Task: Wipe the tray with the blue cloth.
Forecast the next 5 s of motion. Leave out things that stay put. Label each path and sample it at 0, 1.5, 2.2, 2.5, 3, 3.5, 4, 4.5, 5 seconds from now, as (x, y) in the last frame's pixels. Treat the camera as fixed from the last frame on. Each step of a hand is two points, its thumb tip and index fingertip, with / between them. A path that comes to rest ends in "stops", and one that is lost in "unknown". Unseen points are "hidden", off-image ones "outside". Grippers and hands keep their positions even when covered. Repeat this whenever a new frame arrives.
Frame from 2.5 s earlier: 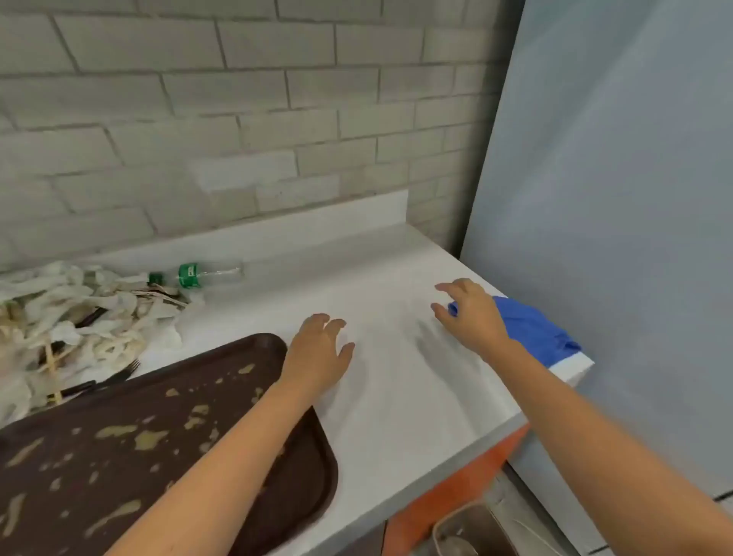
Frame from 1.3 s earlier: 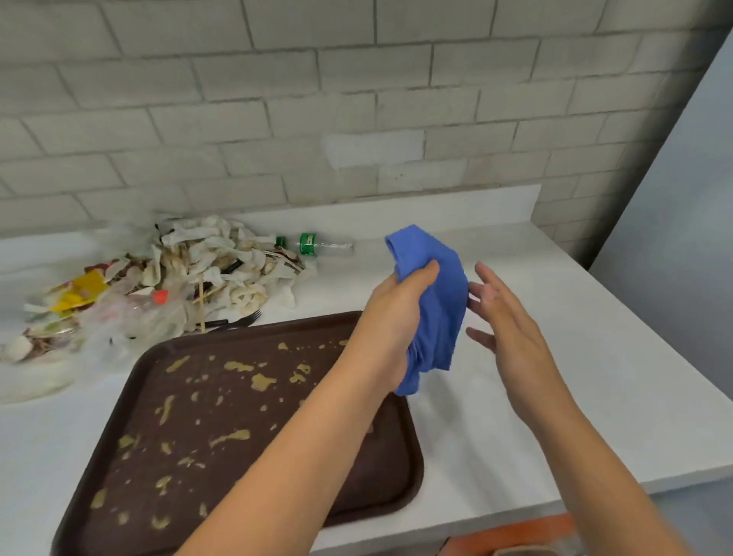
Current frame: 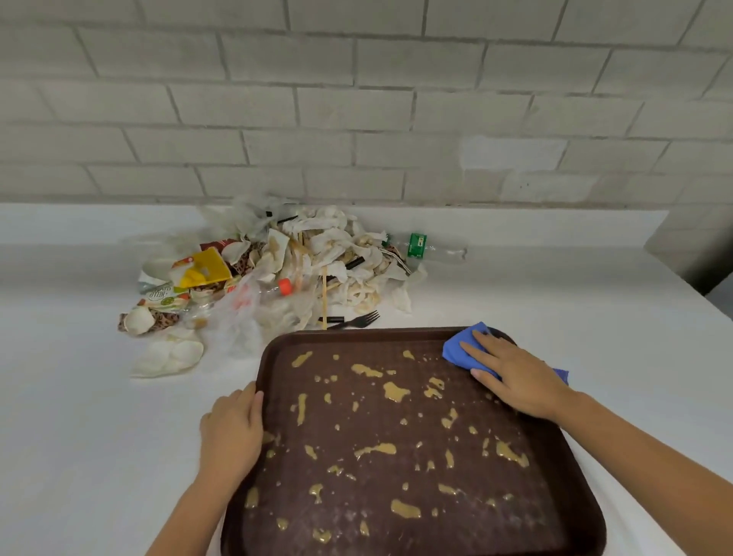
blue cloth: (481, 353) (305, 372) (432, 374) (475, 366) (394, 377) (309, 374) (304, 412) (326, 433) (467, 412)
left hand: (253, 393)/(258, 399) (248, 389)/(263, 397) (249, 389)/(264, 390) (251, 389)/(265, 392) (249, 390)/(268, 391) (249, 391)/(265, 403) (246, 392)/(263, 405) (251, 390)/(265, 396) (252, 388)/(264, 386)
right hand: (479, 370)/(462, 338) (288, 390)/(270, 373) (424, 388)/(404, 371) (466, 378)/(455, 351) (382, 376)/(370, 348) (288, 374)/(283, 347) (284, 421)/(266, 400) (324, 442)/(294, 434) (463, 414)/(432, 394)

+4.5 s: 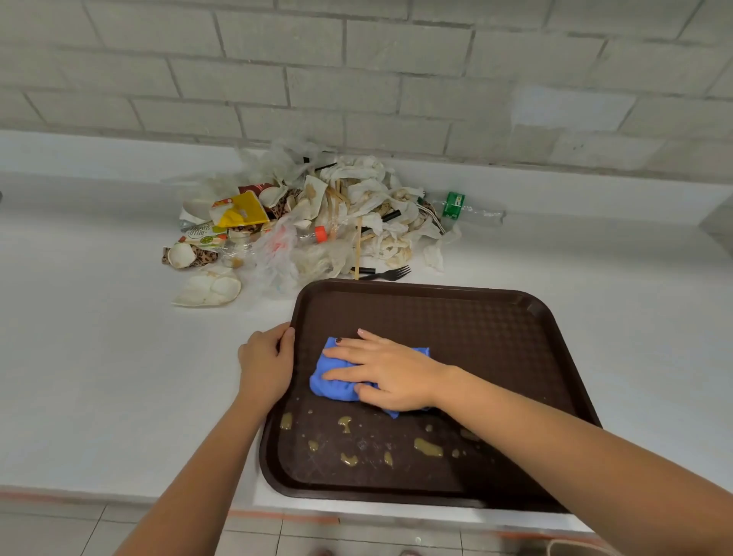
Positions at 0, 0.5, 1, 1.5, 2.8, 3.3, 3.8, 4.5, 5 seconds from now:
blue cloth: (353, 374) (490, 370) (538, 417) (508, 426) (317, 438) (416, 458) (532, 406) (373, 324) (364, 400)
left hand: (285, 327)/(297, 334) (286, 324)/(297, 325) (287, 327)/(296, 340) (287, 327)/(300, 334) (288, 326)/(299, 334) (292, 327)/(294, 346) (293, 326)/(297, 338) (292, 325)/(300, 334) (289, 328)/(292, 349)
right hand: (353, 380)/(325, 370) (489, 368)/(459, 347) (532, 418)/(533, 373) (495, 415)/(489, 370) (310, 449)/(276, 429) (436, 473)/(388, 471) (524, 391)/(521, 357) (360, 314)/(363, 285) (357, 413)/(340, 381)

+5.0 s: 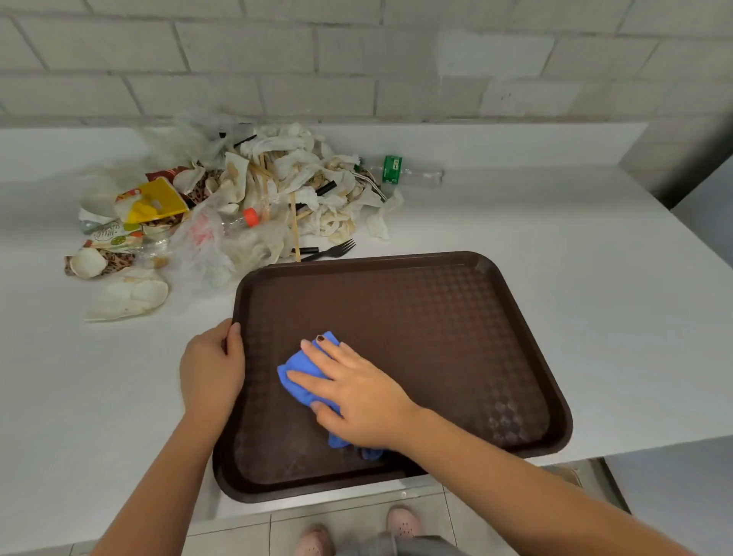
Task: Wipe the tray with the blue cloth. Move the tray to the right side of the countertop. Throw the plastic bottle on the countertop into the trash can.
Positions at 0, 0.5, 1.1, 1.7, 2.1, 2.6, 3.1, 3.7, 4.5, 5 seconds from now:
blue cloth: (324, 384) (495, 374) (667, 341) (680, 339) stops
brown plastic tray: (383, 365) (383, 365) (383, 365) (389, 366) (429, 353) (561, 233) (558, 220) (549, 211) stops
green-capped Sprite bottle: (402, 171) (402, 171) (402, 171) (402, 171) (402, 171) (402, 171) (402, 171) (402, 171) (407, 177) (470, 230)
red-capped clear bottle: (222, 226) (222, 226) (222, 226) (222, 226) (222, 226) (222, 226) (222, 226) (222, 226) (209, 226) (338, 249)
left hand: (230, 325)/(237, 346) (233, 323)/(240, 335) (234, 324)/(234, 342) (234, 369)/(227, 374) (289, 351)/(281, 348) (468, 216)/(455, 216) (482, 210)/(468, 213) (466, 221)/(455, 226) (151, 251)/(162, 216) unknown
right hand: (316, 401)/(294, 370) (498, 379)/(494, 350) (680, 319)/(669, 309) (565, 348)/(555, 335) (598, 343)/(581, 329) (702, 232)/(690, 229) (669, 208)/(661, 210) (524, 206)/(521, 182) (413, 197)/(421, 171) (490, 262)/(508, 248)

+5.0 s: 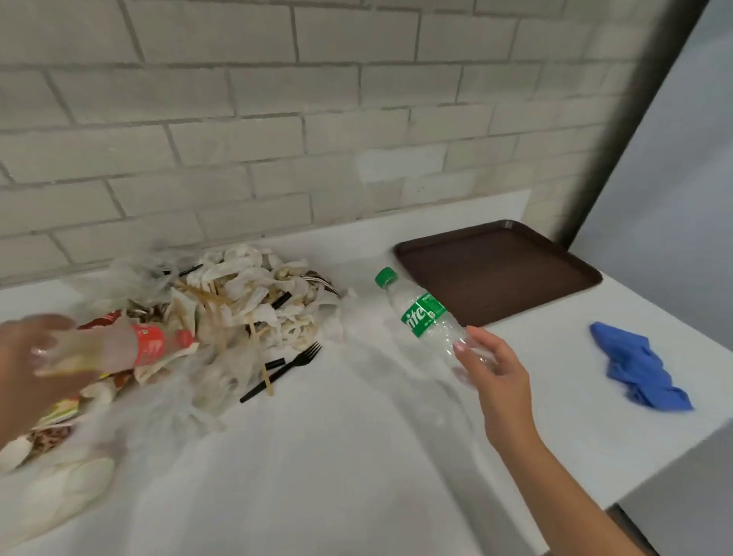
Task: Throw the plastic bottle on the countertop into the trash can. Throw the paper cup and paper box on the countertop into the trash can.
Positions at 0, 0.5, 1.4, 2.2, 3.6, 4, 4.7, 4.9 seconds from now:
green-capped Sprite bottle: (431, 321) (655, 437) outside outside stops
red-capped clear bottle: (310, 368) (566, 367) (618, 546) outside stops
flattened yellow paper cup: hidden hidden hidden hidden (122, 354) (193, 301) outside (685, 530)
stained white paper cup: hidden hidden hidden hidden (204, 319) (308, 283) (666, 541) outside
right hand: (456, 347)/(467, 330) outside (696, 548)/(721, 549) (701, 488)/(696, 485) (196, 303)/(191, 285) (308, 266)/(307, 267) outside outside

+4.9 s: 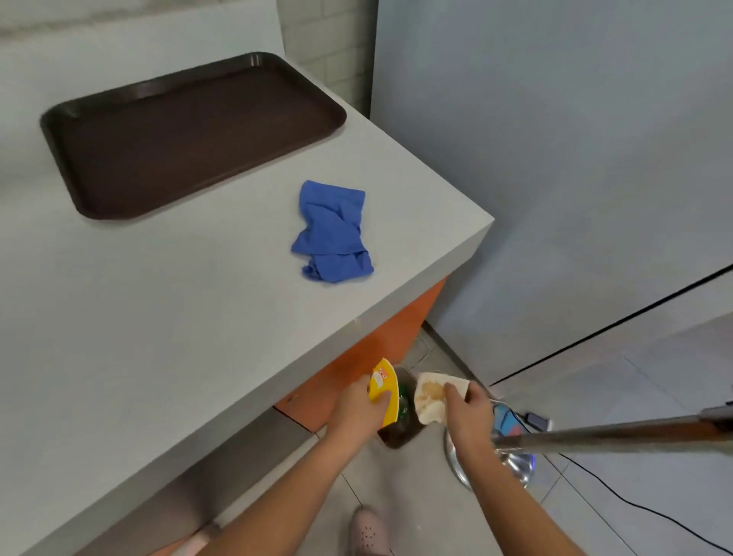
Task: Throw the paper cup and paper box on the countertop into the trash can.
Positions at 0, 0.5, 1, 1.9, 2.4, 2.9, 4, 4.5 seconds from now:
flattened yellow paper cup: (384, 391) (368, 423) stops
stained white paper cup: (438, 398) (394, 433) (394, 433) (394, 433) (394, 433) (394, 433) hidden hidden
crushed white paper cup: outside outside outside outside outside outside (398, 423) (398, 423)
leopard-print paper cup: hidden hidden hidden outside outside (143, 291) (402, 427) hidden
left hand: (390, 393)/(379, 385) (378, 376)/(380, 365) outside outside outside outside (403, 397)/(384, 365) (136, 310)/(132, 292)
right hand: (450, 388)/(448, 384) (405, 362)/(406, 353) outside outside outside (147, 276)/(166, 266) (421, 391)/(436, 370) (210, 288)/(195, 275)

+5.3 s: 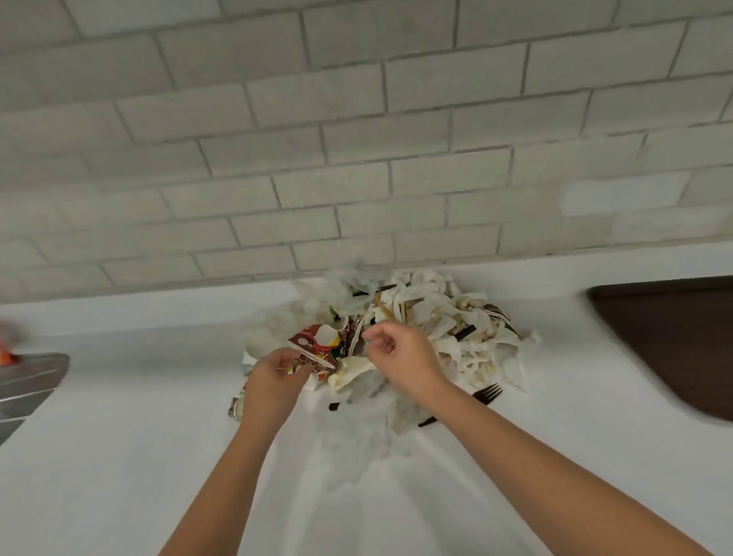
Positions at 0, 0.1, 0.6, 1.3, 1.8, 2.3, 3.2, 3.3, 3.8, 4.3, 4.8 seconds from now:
red patterned paper cup: (316, 343) (316, 343) (324, 331) outside outside outside hidden hidden hidden hidden hidden
flattened cream paper cup: (350, 371) (350, 371) (344, 361) outside outside outside hidden hidden hidden hidden hidden
leopard-print paper cup: (498, 318) (498, 318) (498, 318) (498, 318) (498, 318) (498, 318) (498, 318) (498, 318) (492, 312) (509, 294) (454, 319)
leopard-print paper cup: (316, 363) (316, 363) (316, 363) (316, 363) (316, 363) (316, 363) (316, 363) (316, 363) (325, 365) (333, 368) (333, 367)
left hand: (310, 367)/(304, 358) (316, 363)/(307, 340) (326, 343)/(317, 316) outside outside outside (488, 421)/(485, 409) (426, 388)/(426, 381) (369, 336)/(372, 330) (335, 351)/(336, 347) (342, 378)/(327, 354)
right hand: (366, 346)/(361, 336) (347, 350)/(340, 337) (354, 350)/(343, 341) outside outside outside (556, 379)/(550, 377) (515, 345)/(510, 344) (496, 322)/(491, 303) (515, 287)/(509, 278) (462, 308)/(449, 303)

